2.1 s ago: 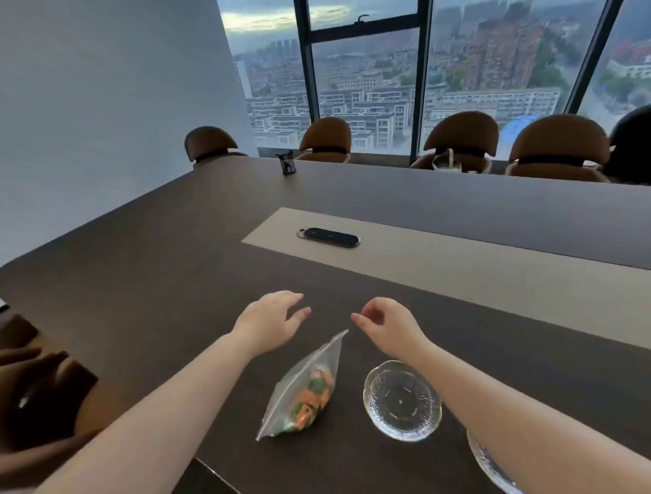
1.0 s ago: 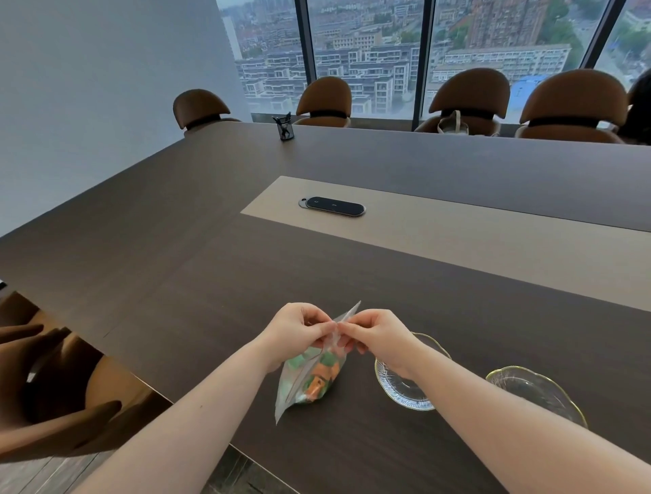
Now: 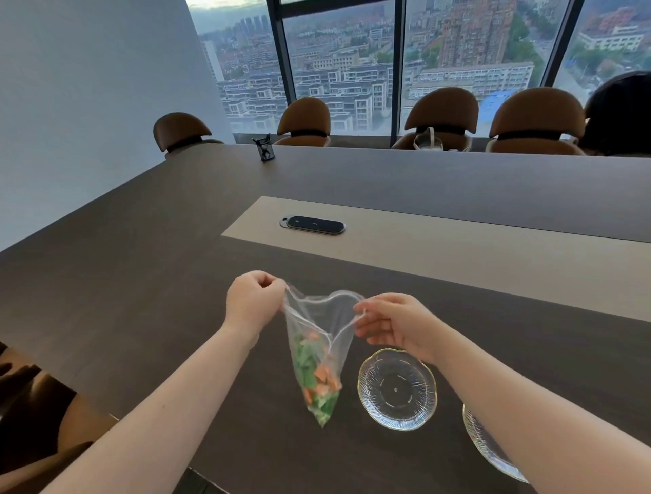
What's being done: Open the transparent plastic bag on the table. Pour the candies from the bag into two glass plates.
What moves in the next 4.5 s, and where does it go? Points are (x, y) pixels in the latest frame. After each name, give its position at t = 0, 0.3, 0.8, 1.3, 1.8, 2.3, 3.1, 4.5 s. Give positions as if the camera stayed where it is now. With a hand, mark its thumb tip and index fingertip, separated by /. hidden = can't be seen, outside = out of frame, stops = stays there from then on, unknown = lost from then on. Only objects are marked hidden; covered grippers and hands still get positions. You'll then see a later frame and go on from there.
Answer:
transparent plastic zip bag: (320, 348) (365, 302) (441, 297) (426, 347) (423, 360) (415, 352) (441, 337) (569, 392)
left hand: (275, 287)/(282, 297) (334, 249)/(342, 250) (385, 239)/(399, 233) (367, 322)/(368, 322) (360, 368)/(380, 359) (373, 365)/(380, 367) (383, 344)/(391, 344) (480, 374)/(494, 382)
right hand: (361, 305)/(356, 314) (416, 299)/(402, 312) (434, 309)/(419, 318) (466, 324)/(471, 334) (445, 326)/(465, 328) (431, 311)/(450, 310) (485, 302)/(505, 305) (618, 358)/outside

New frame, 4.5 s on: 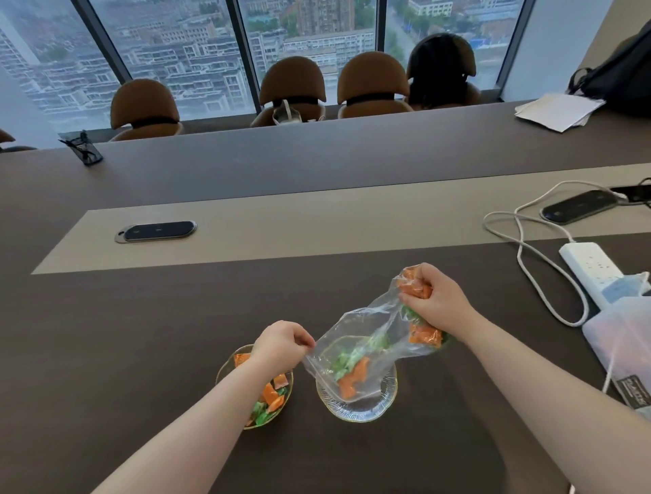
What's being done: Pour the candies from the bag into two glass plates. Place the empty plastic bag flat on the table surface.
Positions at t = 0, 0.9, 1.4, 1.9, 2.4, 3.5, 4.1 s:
transparent plastic zip bag: (371, 338) (361, 341) (358, 331) (358, 329) (356, 328) (168, 335) (153, 370)
left hand: (310, 347)/(317, 351) (361, 277)/(353, 264) (345, 289)/(341, 285) (329, 294)/(324, 290) (321, 301)/(315, 299) (23, 291)/outside (64, 316)/(56, 316)
right hand: (402, 295)/(423, 292) (362, 315)/(358, 266) (386, 327)/(386, 304) (409, 328)/(399, 306) (414, 302)/(404, 294) (192, 290)/(180, 297) (166, 308)/(162, 313)

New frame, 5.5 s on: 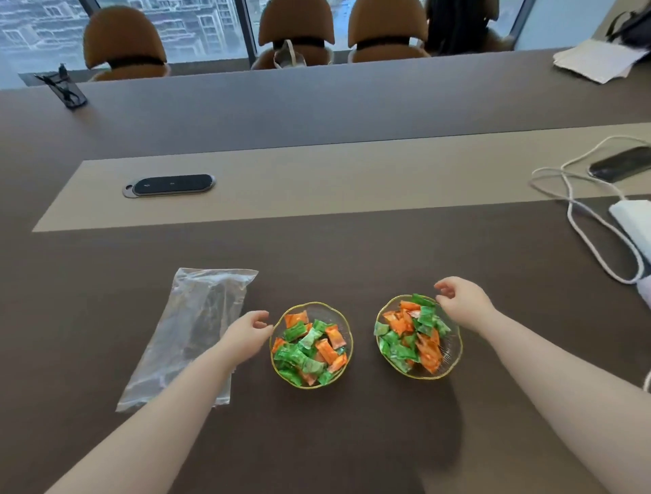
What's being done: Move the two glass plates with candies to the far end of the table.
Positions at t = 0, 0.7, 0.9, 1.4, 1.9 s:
gold-rimmed glass plate: (311, 345) (318, 325) (321, 291) (330, 201) (329, 179)
gold-rimmed glass plate: (419, 337) (415, 328) (421, 288) (414, 198) (409, 180)
left hand: (270, 327)/(268, 315) (291, 345)/(289, 339) (292, 315)/(297, 309) (310, 222)/(313, 218) (311, 198)/(314, 194)
right hand: (439, 297)/(435, 288) (459, 329)/(449, 321) (460, 300)/(452, 292) (436, 212)/(435, 209) (427, 196)/(427, 193)

